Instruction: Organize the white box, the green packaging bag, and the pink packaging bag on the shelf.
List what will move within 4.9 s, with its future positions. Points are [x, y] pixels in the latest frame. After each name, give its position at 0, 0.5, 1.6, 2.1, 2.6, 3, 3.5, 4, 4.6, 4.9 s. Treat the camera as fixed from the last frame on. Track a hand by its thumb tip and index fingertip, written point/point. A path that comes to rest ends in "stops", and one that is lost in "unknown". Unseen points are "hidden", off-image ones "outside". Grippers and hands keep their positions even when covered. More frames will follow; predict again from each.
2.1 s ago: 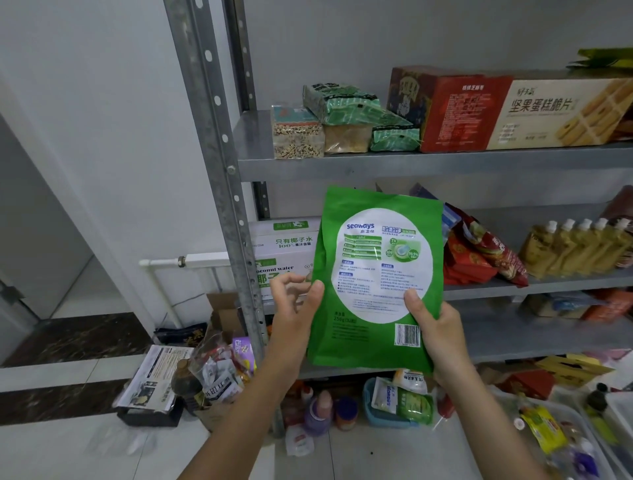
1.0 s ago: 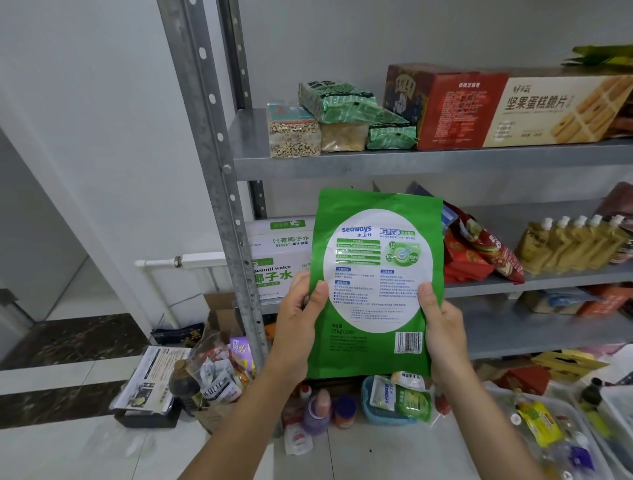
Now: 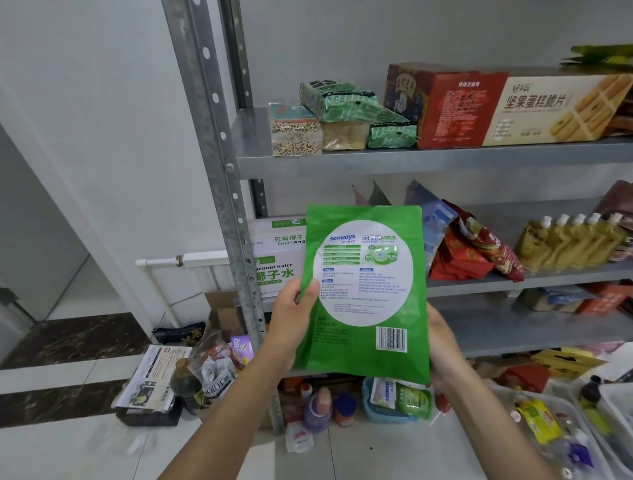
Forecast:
green Seaways laundry pod bag: [365, 292] [379, 279] [363, 307] [378, 290] [395, 308] [415, 289] [387, 250] [351, 237] [355, 241] [355, 241]
pink Seaways laundry pod bag: [358, 197] [358, 197] [358, 197] [358, 197] [358, 197] [358, 197] [358, 197] [358, 197] [358, 197] [367, 221]
left hand: [314, 278]/[325, 280] [379, 290]/[358, 306] [325, 285]/[345, 278] [311, 274]/[341, 285] [354, 306]/[350, 299] [359, 275]/[355, 270] [323, 265]/[309, 234] [315, 275]/[311, 234] [315, 289]/[309, 240] [317, 286]/[308, 240]
right hand: [390, 306]/[384, 299] [388, 288]/[378, 295] [393, 339]/[365, 341] [383, 345]/[390, 320] [401, 361]/[391, 332] [412, 330]/[414, 321] [386, 284]/[388, 283] [348, 266]/[355, 261] [371, 270]/[378, 268] [375, 261]/[385, 267]

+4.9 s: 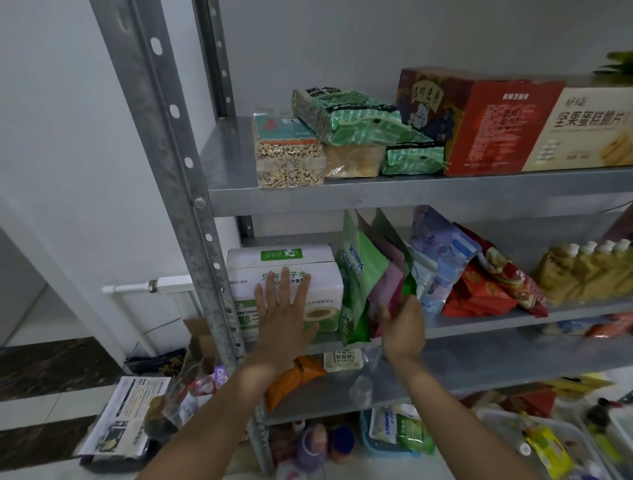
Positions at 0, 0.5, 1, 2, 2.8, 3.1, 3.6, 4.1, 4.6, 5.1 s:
pink Seaways laundry pod bag: [388, 280] [392, 292] [390, 309] [454, 334] [375, 349] [343, 324] [325, 335] [327, 332] [351, 340] [352, 351]
left hand: [314, 333]/[303, 277] [310, 335]/[302, 280] [305, 339]/[302, 280] [308, 319]/[304, 269] [352, 369]/[346, 342] [334, 358]/[325, 334] [332, 378]/[328, 342] [338, 365]/[327, 348] [346, 375]/[343, 359] [327, 335]/[329, 329]
right hand: [382, 301]/[395, 309] [397, 314]/[405, 326] [390, 322]/[401, 318] [449, 356]/[456, 340] [415, 380]/[402, 346] [387, 395]/[380, 355] [390, 420]/[381, 394] [384, 410]/[375, 382] [396, 425]/[393, 376] [429, 352]/[395, 368]

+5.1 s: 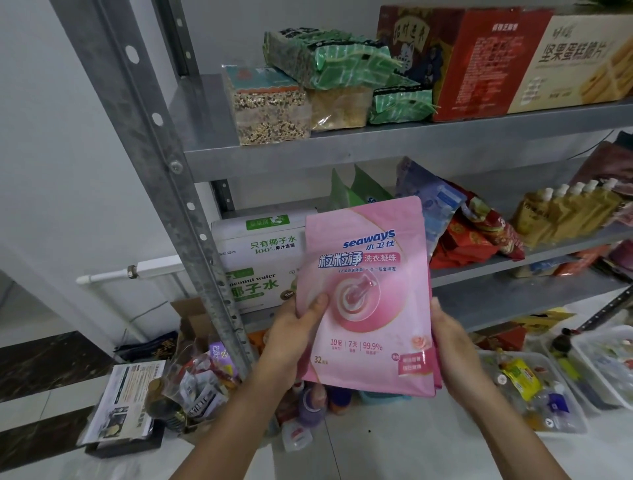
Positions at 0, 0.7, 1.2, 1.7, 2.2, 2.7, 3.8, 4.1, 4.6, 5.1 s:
pink Seaways laundry pod bag: [368, 296] [389, 318] [383, 315] [373, 307] [400, 303] [396, 298] [463, 272] [444, 289] [437, 284] [446, 292]
left hand: [325, 295]/[326, 290] [385, 297]/[387, 323] [361, 292]/[380, 297] [341, 289]/[358, 275] [378, 360]/[355, 305] [373, 354]/[348, 304] [497, 370]/[438, 292] [420, 353]/[420, 304] [395, 337]/[386, 305] [381, 317]/[380, 295]
right hand: [427, 299]/[394, 318] [407, 298]/[411, 339] [408, 295]/[386, 326] [418, 358]/[382, 325] [426, 373]/[415, 321] [411, 338]/[412, 313] [465, 311]/[458, 305] [476, 311]/[444, 303] [453, 359]/[432, 337] [438, 342]/[440, 326]

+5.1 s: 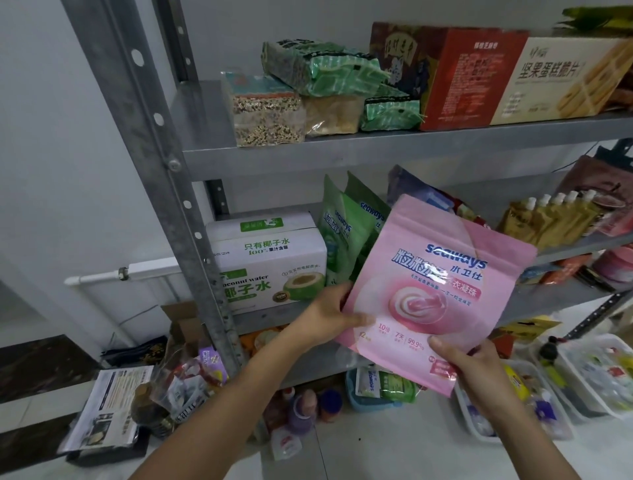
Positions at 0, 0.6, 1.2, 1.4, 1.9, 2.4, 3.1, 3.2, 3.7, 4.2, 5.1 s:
green Seaways laundry pod bag: [342, 233] [352, 232] [338, 231] [331, 233] [323, 237] [324, 238] stops
pink Seaways laundry pod bag: [433, 292] [400, 275] [399, 262] [377, 254] [348, 233] [354, 236] stops
green Seaways laundry pod bag: [369, 206] [369, 206] [369, 206] [369, 206] [369, 206] [375, 206] [391, 208] [391, 211] [455, 238] outside outside
left hand: [370, 317]/[370, 296] [327, 244]/[370, 206] [311, 223]/[323, 216] [311, 234]/[313, 226] [304, 240]/[304, 235] [293, 229]/[308, 227] [323, 243]/[315, 218] [325, 248]/[315, 217] [326, 248]/[313, 219] [427, 278]/[394, 228] [515, 274]/[466, 256]
right hand: [425, 341]/[427, 326] [404, 308]/[407, 312] [413, 301]/[412, 308] [393, 289]/[389, 289] [352, 269]/[354, 261] [376, 254]/[389, 241] [372, 236]/[379, 220] [369, 242]/[375, 226] [423, 266]/[415, 260] [506, 280]/[482, 262] [555, 302]/[513, 279]

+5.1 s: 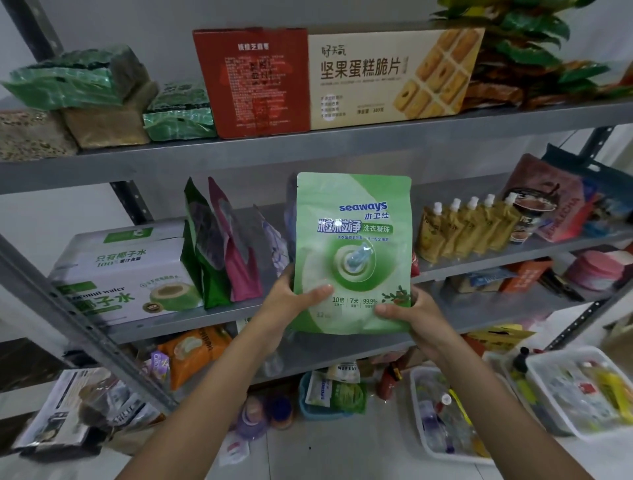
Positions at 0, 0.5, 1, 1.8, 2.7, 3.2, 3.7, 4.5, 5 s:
green Seaways laundry pod bag: [353, 253] [366, 246] [351, 235] [350, 227] [335, 241] [334, 248] [337, 252] [350, 259] [321, 250]
left hand: [338, 290]/[317, 268] [347, 305]/[333, 267] [335, 275]/[329, 264] [382, 268]/[367, 273] [315, 272]/[320, 264] [326, 306]/[319, 275] [320, 317]/[314, 275] [327, 302]/[310, 260] [341, 317]/[339, 285]
right hand: [375, 321]/[372, 293] [385, 307]/[383, 287] [374, 286]/[378, 274] [407, 261]/[394, 288] [378, 280]/[410, 257] [367, 317]/[372, 294] [371, 304]/[375, 278] [397, 279]/[381, 287] [363, 269]/[348, 257]

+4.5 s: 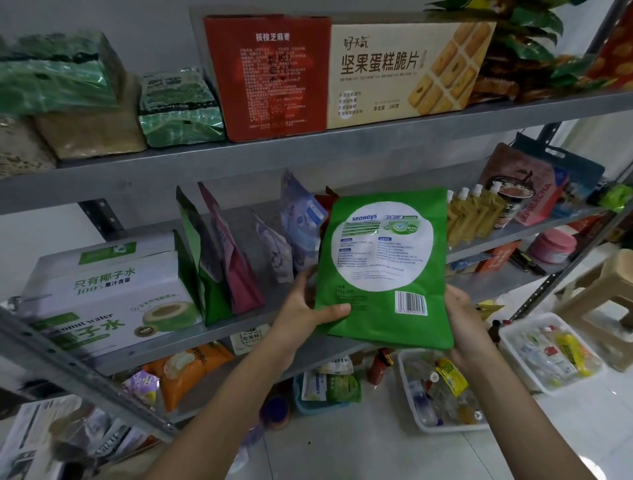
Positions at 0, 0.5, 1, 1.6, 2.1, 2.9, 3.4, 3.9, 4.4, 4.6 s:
green Seaways laundry pod bag: [387, 267] [361, 261] [371, 269] [339, 283] [259, 251] [255, 249] stops
small white and lilac pouch: [276, 250] [276, 250] [276, 250] [276, 250] [276, 250] [276, 250] [287, 250] [342, 268] [351, 278] [343, 275]
left hand: [356, 310]/[327, 266] [377, 326]/[365, 290] [342, 325]/[335, 298] [262, 261]/[263, 241] [191, 276]/[188, 251] [198, 283]/[205, 247] [233, 281]/[234, 231] [309, 289]/[258, 240] [352, 312]/[344, 294] [345, 307]/[338, 288]
right hand: [421, 279]/[407, 289] [398, 275]/[377, 263] [390, 327]/[385, 299] [352, 324]/[352, 301] [278, 282]/[278, 262] [304, 283]/[289, 258] [308, 274]/[308, 255] [366, 253]/[364, 231] [377, 253]/[376, 232] [371, 281]/[366, 256]

